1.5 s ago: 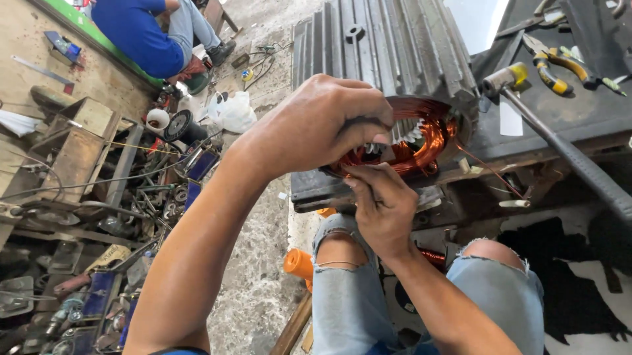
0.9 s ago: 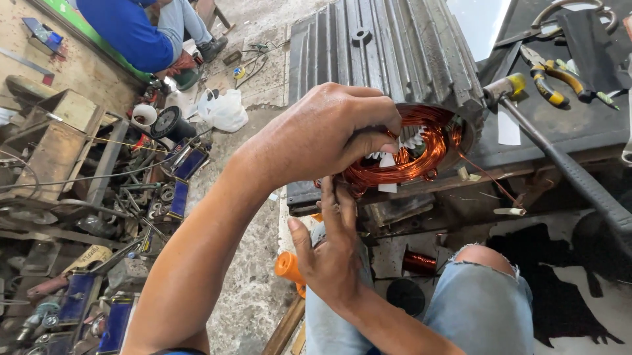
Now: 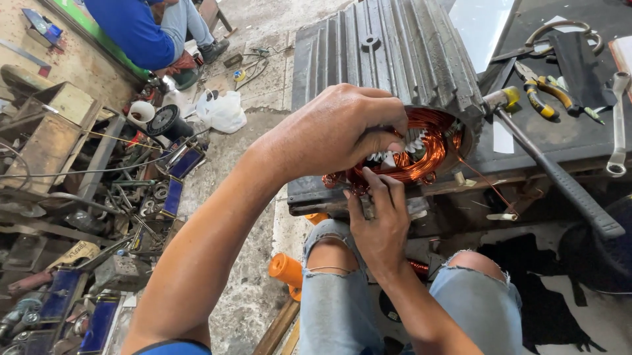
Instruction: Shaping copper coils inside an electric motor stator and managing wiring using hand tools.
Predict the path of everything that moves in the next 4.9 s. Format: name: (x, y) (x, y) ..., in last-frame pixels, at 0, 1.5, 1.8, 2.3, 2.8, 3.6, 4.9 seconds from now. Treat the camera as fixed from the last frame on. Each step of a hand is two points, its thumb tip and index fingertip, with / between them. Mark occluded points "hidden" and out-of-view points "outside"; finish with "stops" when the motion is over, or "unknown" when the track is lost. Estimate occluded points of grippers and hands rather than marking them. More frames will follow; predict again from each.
copper lead wire: (486, 181) (486, 181) (486, 181) (486, 181) (486, 181) (486, 181) (466, 197)
left hand: (408, 143)/(392, 141) (414, 144)/(399, 135) (411, 142)/(396, 136) (413, 142)/(398, 138) (410, 146)/(397, 143) (342, 145)/(348, 132) (425, 175)/(438, 148)
right hand: (348, 191)/(364, 170) (368, 192)/(371, 171) (362, 202)/(368, 176) (363, 201)/(368, 174) (363, 203)/(366, 176) (374, 199)/(377, 176) (463, 225)/(463, 211)

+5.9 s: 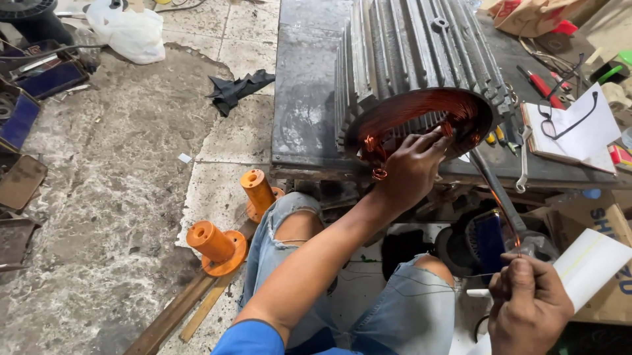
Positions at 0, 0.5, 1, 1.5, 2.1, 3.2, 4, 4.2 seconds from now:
copper lead wire: (504, 214) (503, 215) (492, 214) (502, 212) (449, 226) (438, 214) (436, 213) (435, 206)
left hand: (441, 150)/(450, 135) (445, 149)/(454, 132) (457, 150)/(458, 139) (453, 156)/(462, 137) (468, 181)/(477, 156) (423, 253)/(421, 265) (417, 256)/(421, 262) (415, 255)/(418, 260)
right hand: (522, 258)/(509, 260) (521, 263)/(501, 254) (489, 266)/(477, 251) (492, 255)/(478, 241) (445, 272)/(441, 259) (460, 221)/(458, 208) (522, 182)/(524, 174) (541, 176)/(543, 169)

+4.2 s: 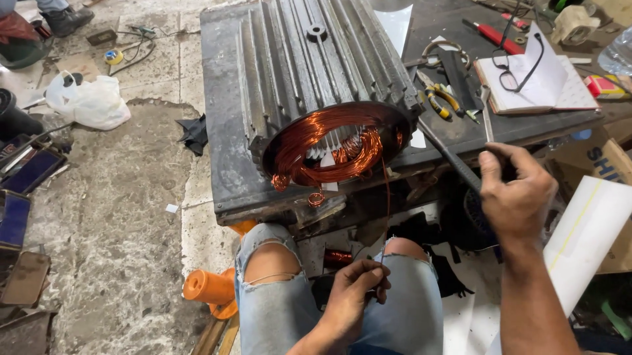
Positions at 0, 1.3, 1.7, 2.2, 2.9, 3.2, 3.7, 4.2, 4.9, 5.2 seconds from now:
large metal scissors: (430, 60) hidden outside (542, 201) (414, 304) (418, 310) (440, 313) (431, 306) (419, 304) (418, 304)
copper lead wire: (387, 212) hidden hidden (391, 216) (388, 219) (386, 222) stops
right hand: (486, 154)/(486, 144) (429, 40)/(420, 37) outside (535, 219)/(538, 196) (409, 308)/(413, 295) (423, 324)/(424, 302) (432, 324)/(452, 327) (425, 316)/(457, 326) (410, 320)/(443, 323) (412, 325)/(445, 324)

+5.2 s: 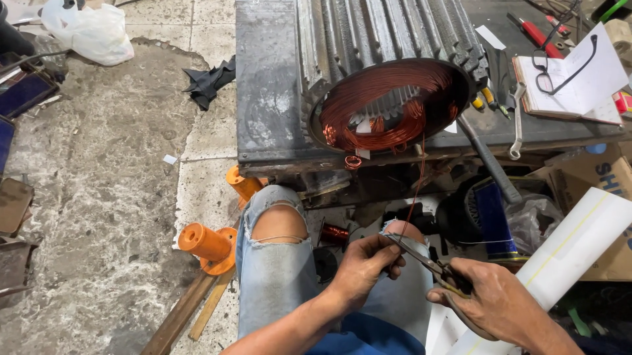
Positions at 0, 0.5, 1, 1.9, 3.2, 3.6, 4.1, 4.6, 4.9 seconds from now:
large metal scissors: (441, 273) (443, 273) (441, 273) (439, 270) (442, 271) (444, 272) (455, 273) (452, 273) (442, 270)
left hand: (398, 247)/(401, 255) (398, 248)/(399, 254) (399, 252)/(400, 256) (399, 252)/(399, 254) (402, 252)/(400, 256) (404, 251)/(401, 259) (412, 252)/(410, 258) (408, 255)/(407, 259) (399, 253)/(401, 254)
right hand: (425, 294)/(458, 296) (425, 298)/(461, 295) (424, 295)/(457, 295) (428, 288)/(454, 293) (430, 284)/(458, 290) (432, 284)/(461, 291) (441, 287)/(466, 292) (436, 290)/(469, 295) (430, 289)/(460, 293)

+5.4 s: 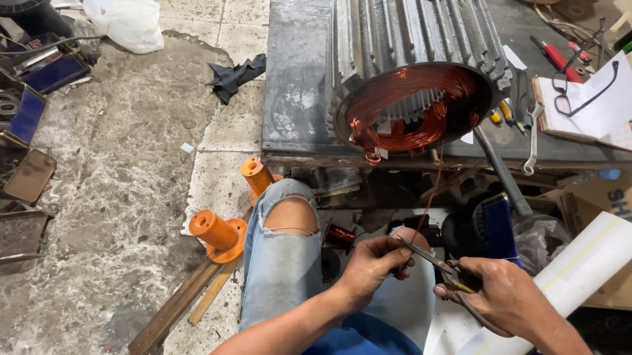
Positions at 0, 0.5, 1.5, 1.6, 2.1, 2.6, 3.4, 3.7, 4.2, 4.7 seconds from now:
large metal scissors: (452, 273) (535, 196) (501, 147) (503, 145) (561, 158) (555, 157) (476, 285) (460, 281) (459, 273) (457, 276)
copper lead wire: (432, 197) (447, 196) (413, 175) (418, 180) (491, 122) (486, 100) (444, 203) stops
left hand: (410, 251)/(411, 254) (413, 239)/(412, 241) (366, 185)/(372, 187) (375, 198)/(378, 199) (462, 139)/(465, 139) (450, 103)/(449, 104) (418, 248)/(417, 254) (419, 250)/(418, 257) (417, 251)/(414, 261) (413, 251)/(411, 261)
right hand: (438, 292)/(470, 295) (483, 199)/(475, 199) (457, 139)/(462, 154) (460, 140)/(462, 152) (519, 140)/(506, 135) (507, 140)/(499, 136) (446, 292)/(471, 301) (429, 293)/(464, 300) (428, 294)/(455, 291) (427, 293)/(450, 287)

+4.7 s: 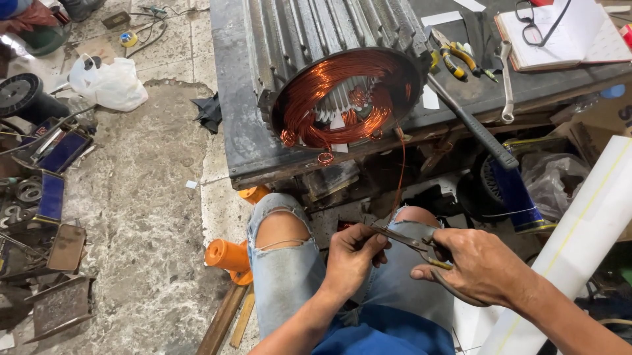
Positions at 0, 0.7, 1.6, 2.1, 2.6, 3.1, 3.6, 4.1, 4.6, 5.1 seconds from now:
large metal scissors: (427, 250) (428, 250) (422, 249) (429, 248) (492, 105) (441, 71) stops
copper lead wire: (401, 179) (401, 181) (401, 180) (407, 180) (400, 174) (394, 166) (387, 165) stops
left hand: (385, 235)/(387, 245) (386, 235)/(386, 246) (386, 237)/(384, 244) (385, 243)/(381, 238) (345, 219)/(349, 224) (354, 213)/(356, 212) (360, 245)/(362, 239) (364, 250)/(364, 244) (361, 251)/(362, 249) (363, 257)/(366, 258)
right hand: (411, 273)/(438, 259) (411, 273)/(442, 261) (405, 268)/(443, 263) (427, 255)/(448, 262) (463, 114)/(506, 134) (413, 168)/(401, 166) (360, 239)/(354, 234) (370, 244)/(361, 233) (370, 246)/(371, 243) (389, 275)/(374, 264)

